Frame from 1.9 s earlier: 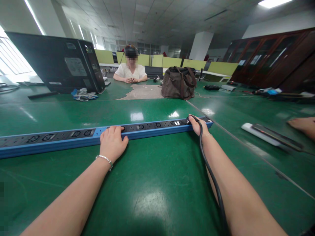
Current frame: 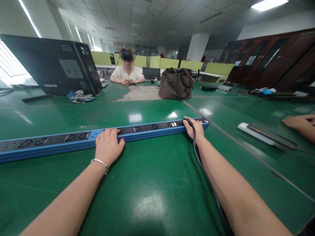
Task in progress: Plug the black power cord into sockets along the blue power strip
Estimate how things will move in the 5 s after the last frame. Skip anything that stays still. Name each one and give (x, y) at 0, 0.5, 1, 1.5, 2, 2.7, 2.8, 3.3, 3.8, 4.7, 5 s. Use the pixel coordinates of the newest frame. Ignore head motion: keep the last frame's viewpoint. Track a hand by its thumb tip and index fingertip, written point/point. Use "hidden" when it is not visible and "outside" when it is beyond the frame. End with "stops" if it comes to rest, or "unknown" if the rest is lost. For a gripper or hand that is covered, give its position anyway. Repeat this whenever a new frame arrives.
black power cord: (201, 167) (220, 162) (217, 165) (213, 165) (210, 166) (210, 163) (211, 165) (210, 162) (210, 163) (204, 164) (205, 165)
right hand: (185, 121)/(183, 118) (204, 111)/(198, 111) (199, 115)/(196, 114) (192, 118)/(190, 117) (192, 120)/(190, 117) (192, 120)/(191, 117) (192, 119)/(191, 117) (195, 118)/(193, 116) (189, 117)/(186, 116) (185, 121)/(184, 117) (185, 120)/(184, 117)

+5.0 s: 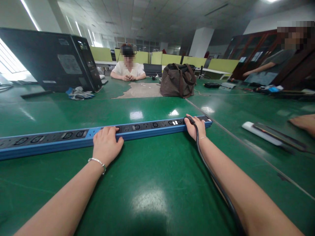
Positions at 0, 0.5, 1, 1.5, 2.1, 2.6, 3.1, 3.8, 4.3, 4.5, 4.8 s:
black power cord: (206, 165) (208, 164) (199, 165) (188, 165) (179, 167) (178, 166) (179, 164) (157, 167) (137, 166) (133, 165) (133, 166)

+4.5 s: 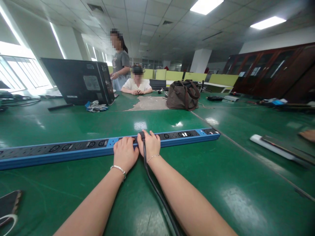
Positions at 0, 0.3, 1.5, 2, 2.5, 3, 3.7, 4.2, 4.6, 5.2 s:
black power cord: (148, 174) (148, 176) (144, 183) (144, 182) (143, 182) (142, 181) (142, 181) (123, 174) (100, 183) (98, 185)
left hand: (136, 146)/(134, 141) (136, 145)/(134, 141) (136, 146)/(134, 141) (140, 143)/(141, 134) (144, 144)/(142, 136) (145, 144)/(142, 136) (143, 140)/(145, 135) (128, 130)/(125, 124) (111, 140)/(110, 133) (110, 142)/(109, 134)
right hand: (139, 134)/(142, 131) (140, 134)/(142, 131) (141, 141)/(143, 132) (148, 146)/(144, 136) (149, 147)/(145, 137) (149, 147)/(148, 134) (149, 147)/(146, 135) stops

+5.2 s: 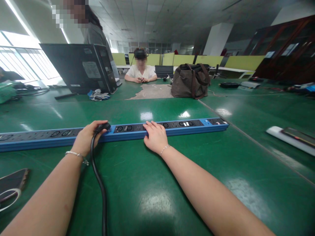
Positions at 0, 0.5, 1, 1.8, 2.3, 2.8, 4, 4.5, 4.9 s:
black power cord: (95, 169) (97, 172) (99, 171) (101, 172) (52, 170) (47, 173) (56, 177) (60, 176) (62, 177)
left hand: (106, 129)/(106, 122) (109, 131)/(109, 124) (111, 130)/(110, 124) (109, 129)/(107, 122) (67, 123)/(61, 122) (71, 128)/(65, 122) (76, 133)/(70, 127) (76, 133)/(70, 128) (76, 134)/(68, 129)

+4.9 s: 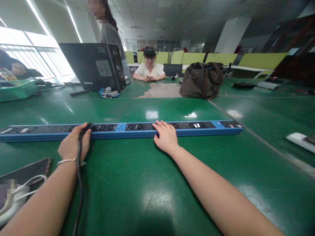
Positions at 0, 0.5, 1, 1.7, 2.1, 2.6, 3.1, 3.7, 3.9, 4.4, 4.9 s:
black power cord: (79, 169) (74, 164) (101, 165) (105, 167) (104, 166) (107, 167) (104, 161) (130, 159) (130, 160) (135, 162) (136, 162)
left hand: (91, 130)/(83, 125) (83, 125)/(76, 119) (116, 126)/(114, 119) (121, 130)/(119, 123) (120, 128)/(118, 122) (121, 131)/(119, 124) (113, 125)/(108, 117) (146, 124)/(144, 117) (146, 125)/(145, 118) (150, 126)/(149, 119) (151, 127)/(150, 120)

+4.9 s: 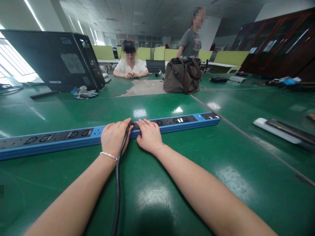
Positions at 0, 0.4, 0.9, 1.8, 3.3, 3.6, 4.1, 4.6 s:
black power cord: (117, 169) (116, 169) (118, 170) (118, 172) (122, 168) (117, 169) (187, 161) (185, 164)
left hand: (132, 127)/(130, 120) (130, 131)/(130, 121) (128, 132)/(131, 123) (126, 132)/(126, 121) (127, 133)/(124, 125) (126, 133)/(125, 126) (130, 133)/(125, 125) (130, 133)/(125, 125)

